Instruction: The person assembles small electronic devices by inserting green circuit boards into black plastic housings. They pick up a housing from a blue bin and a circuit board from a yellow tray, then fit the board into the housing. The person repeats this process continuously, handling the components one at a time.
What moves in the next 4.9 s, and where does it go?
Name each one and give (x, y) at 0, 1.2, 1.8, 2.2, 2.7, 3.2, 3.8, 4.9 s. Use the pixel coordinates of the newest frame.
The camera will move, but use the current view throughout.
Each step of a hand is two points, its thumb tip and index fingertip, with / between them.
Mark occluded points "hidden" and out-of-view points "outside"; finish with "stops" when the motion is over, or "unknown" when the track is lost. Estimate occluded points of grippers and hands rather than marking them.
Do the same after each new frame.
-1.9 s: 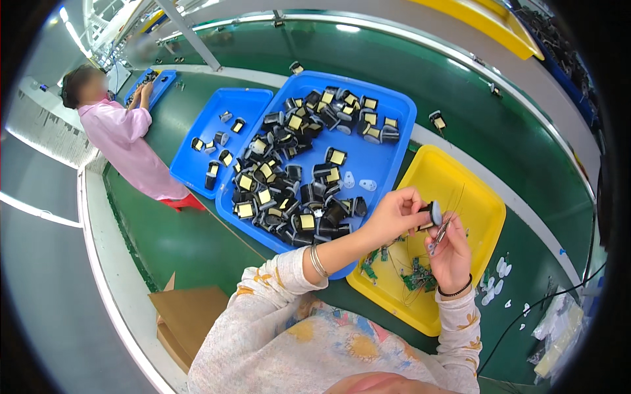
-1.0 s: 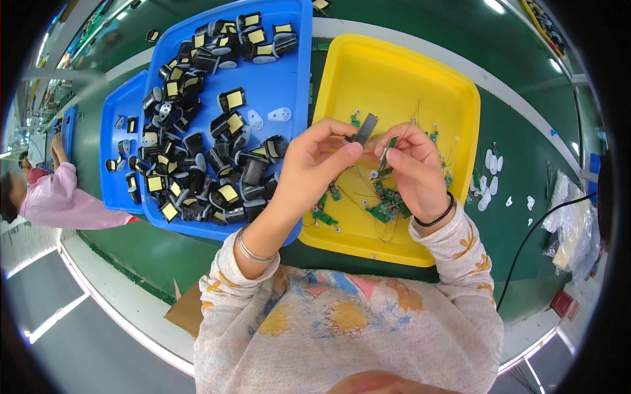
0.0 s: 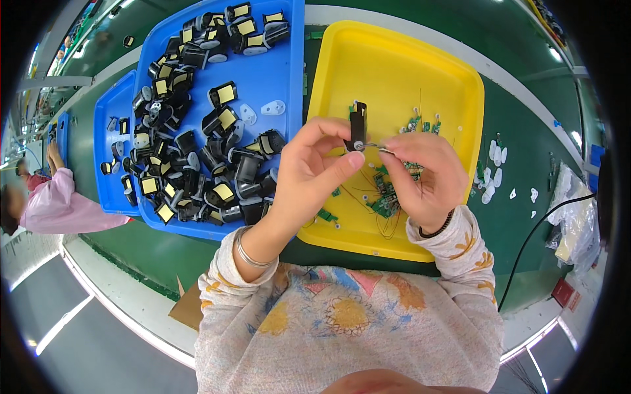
black plastic housing with grey cap: (358, 126) (362, 140) (367, 139) (366, 139) (355, 144) (363, 142) (365, 147) (352, 101)
green circuit board with wires: (381, 148) (373, 160) (376, 158) (372, 161) (376, 152) (380, 149) (373, 158) (365, 114)
left hand: (361, 160)/(354, 136) (350, 157)/(350, 145) (352, 153)/(355, 141) (346, 151)/(352, 142) (340, 144)/(329, 113) (360, 154)/(338, 120) (362, 163)/(344, 127) (318, 118)/(313, 86)
right hand: (392, 154)/(399, 147) (375, 163)/(378, 151) (374, 162)/(377, 151) (372, 167)/(372, 154) (377, 163)/(374, 149) (382, 158)/(381, 148) (377, 163)/(372, 164) (375, 131)/(376, 126)

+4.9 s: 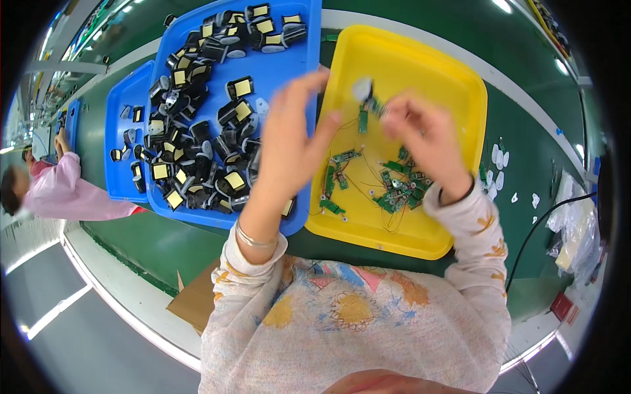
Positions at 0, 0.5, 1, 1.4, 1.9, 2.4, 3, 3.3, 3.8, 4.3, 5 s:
black plastic housing with grey cap: (365, 93) (407, 14) (399, 16) (399, 16) hidden hidden hidden hidden hidden hidden hidden
green circuit board with wires: (376, 106) (397, 56) (411, 22) (411, 22) hidden hidden hidden hidden hidden hidden hidden
black plastic housing with grey cap: (240, 88) (246, 66) (327, 92) (375, 119) (360, 113) (362, 114) (358, 124) (358, 125) (358, 115) (347, 125) (370, 126)
green circuit board with wires: (363, 120) (363, 120) (373, 107) (396, 146) (383, 134) (384, 138) (370, 150) (385, 149) (386, 144) (375, 147) (380, 138)
left hand: (330, 113)/(327, 82) (260, 83)/(248, 74) (335, 116)/(325, 101) (369, 142)/(371, 126) (361, 142)/(353, 119) (360, 143)/(355, 123) (357, 149)/(357, 133) (370, 150)/(365, 137) (373, 145)/(365, 135) (348, 126)/(341, 104) (367, 149)/(351, 116)
right hand: (384, 127)/(384, 122) (394, 46)/(407, 36) (372, 112)/(382, 115) (391, 126)/(393, 125) (384, 140)/(391, 134) (384, 143)/(391, 137) (378, 156)/(382, 150) (390, 152)/(394, 143) (390, 149)/(392, 140) (380, 151)/(382, 138) (384, 144)/(386, 141)

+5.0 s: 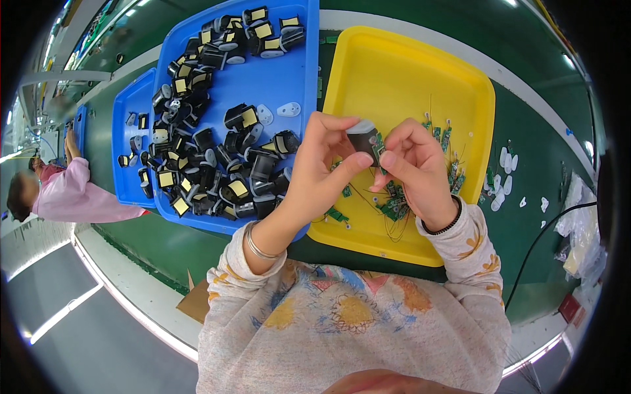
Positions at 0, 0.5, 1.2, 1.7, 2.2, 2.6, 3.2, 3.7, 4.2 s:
black plastic housing with grey cap: (363, 141) (358, 141) (327, 148) (303, 154) (392, 17) (421, 18) (383, 20) (383, 20) hidden
green circuit board with wires: (379, 149) (365, 156) (366, 156) (364, 156) (381, 110) (392, 74) (406, 25) hidden hidden
black plastic housing with grey cap: hidden hidden hidden hidden hidden hidden (309, 117) (337, 113) (355, 134)
green circuit board with wires: (342, 166) (342, 166) (342, 166) (342, 166) (342, 166) (342, 166) (352, 166) (392, 123) (383, 155)
left hand: (368, 158)/(351, 124) (363, 165)/(362, 122) (360, 161)/(358, 124) (360, 161)/(356, 128) (263, 103)/(243, 95) (249, 117)/(230, 108) (297, 107)/(298, 114) (337, 136)/(334, 122) (369, 169)/(349, 144)
right hand: (384, 153)/(386, 149) (370, 168)/(381, 165) (374, 168)/(378, 161) (374, 169)/(376, 163) (419, 38)/(422, 34) (425, 28)/(426, 17) (372, 158)/(370, 149) (396, 139)/(394, 116) (387, 162)/(401, 146)

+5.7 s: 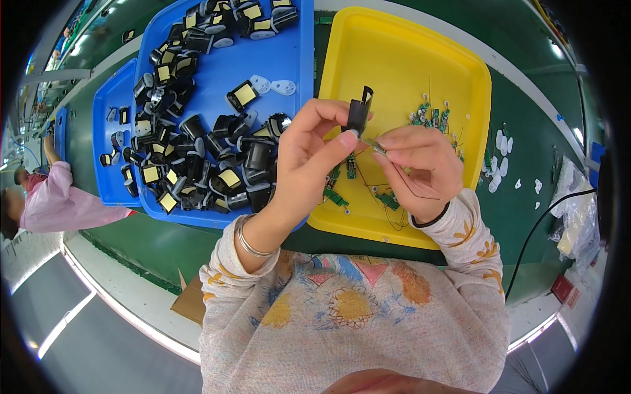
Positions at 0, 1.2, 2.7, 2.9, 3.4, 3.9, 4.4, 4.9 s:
black plastic housing with grey cap: (359, 112) (377, 120) (377, 126) (379, 126) (368, 126) outside outside hidden
black plastic housing with grey cap: (243, 95) (243, 95) (243, 95) (243, 95) (243, 95) (243, 92) (282, 69) (317, 83)
green circuit board with wires: (351, 167) (351, 167) (351, 167) (351, 167) (351, 167) (351, 167) (359, 149) (367, 129)
left hand: (354, 136)/(352, 121) (355, 141)/(359, 125) (360, 143)/(356, 102) (364, 148)/(363, 102) (361, 144)/(359, 107) (254, 104)/(236, 99) (294, 89)/(279, 81) (318, 107)/(306, 92)
right hand: (377, 155)/(393, 153) (380, 148)/(385, 137) (376, 147)/(379, 147) (374, 150)/(383, 146) (374, 151)/(382, 145) outside (358, 170)/(366, 151) (369, 136)/(376, 122)

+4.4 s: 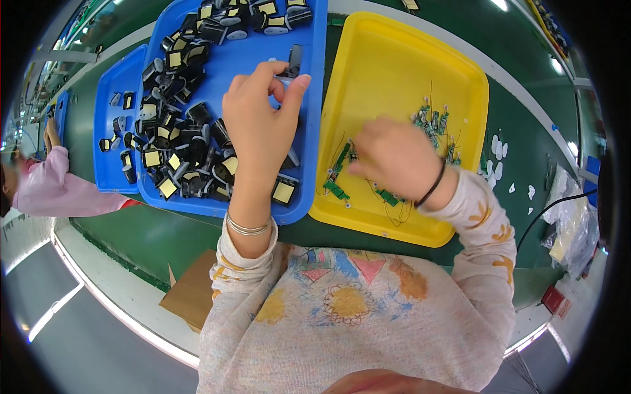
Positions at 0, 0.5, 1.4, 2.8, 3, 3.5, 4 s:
black plastic housing with grey cap: (293, 62) (326, 78) (363, 102) (344, 118) (342, 118) (351, 111) (359, 114)
green circuit board with wires: (361, 143) (370, 124) (384, 132) (360, 135) (358, 135) (378, 128) (380, 123)
left hand: (302, 82)/(289, 74) (324, 100)/(315, 85) (362, 133)/(350, 108) (359, 150)/(328, 136) (359, 149)/(326, 139) (356, 138)/(343, 112) (363, 132)/(347, 95)
right hand: (358, 165)/(367, 147) (369, 133)/(377, 119) (377, 134)/(382, 124) (375, 148)/(370, 132) (376, 150)/(369, 132) (376, 139)/(377, 123) (383, 130)/(380, 122)

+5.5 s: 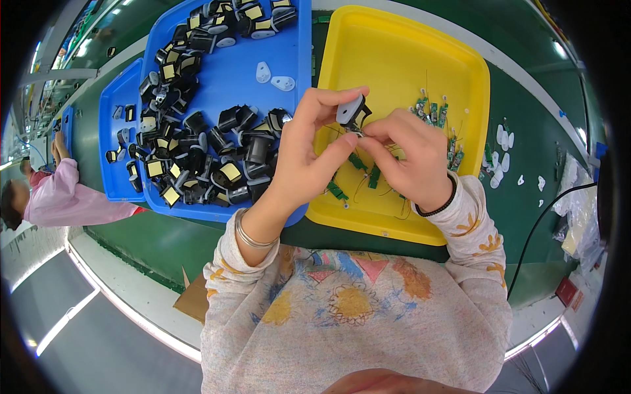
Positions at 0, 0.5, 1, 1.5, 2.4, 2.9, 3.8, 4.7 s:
black plastic housing with grey cap: (353, 113) (353, 112) (355, 111) (361, 71) hidden hidden hidden hidden
green circuit board with wires: (356, 130) (358, 130) (360, 129) (369, 85) hidden hidden hidden hidden
black plastic housing with grey cap: hidden hidden hidden hidden (232, 93) (310, 108) (337, 105) (340, 116)
green circuit board with wires: (356, 162) (356, 162) (356, 162) (356, 162) (356, 162) (355, 152) (350, 122) (341, 143)
left hand: (348, 138)/(353, 97) (341, 135)/(350, 95) (349, 137)/(354, 94) (320, 109)/(308, 76) (257, 88)/(229, 94) (290, 96)/(304, 111) (350, 143)/(331, 116) (338, 151)/(328, 128)
right hand: (368, 142)/(373, 136) (367, 142)/(374, 136) (370, 141)/(374, 133) (376, 98)/(382, 93) (365, 157)/(358, 153) (361, 156)/(357, 150) (364, 133)/(365, 124) (354, 147)/(359, 146)

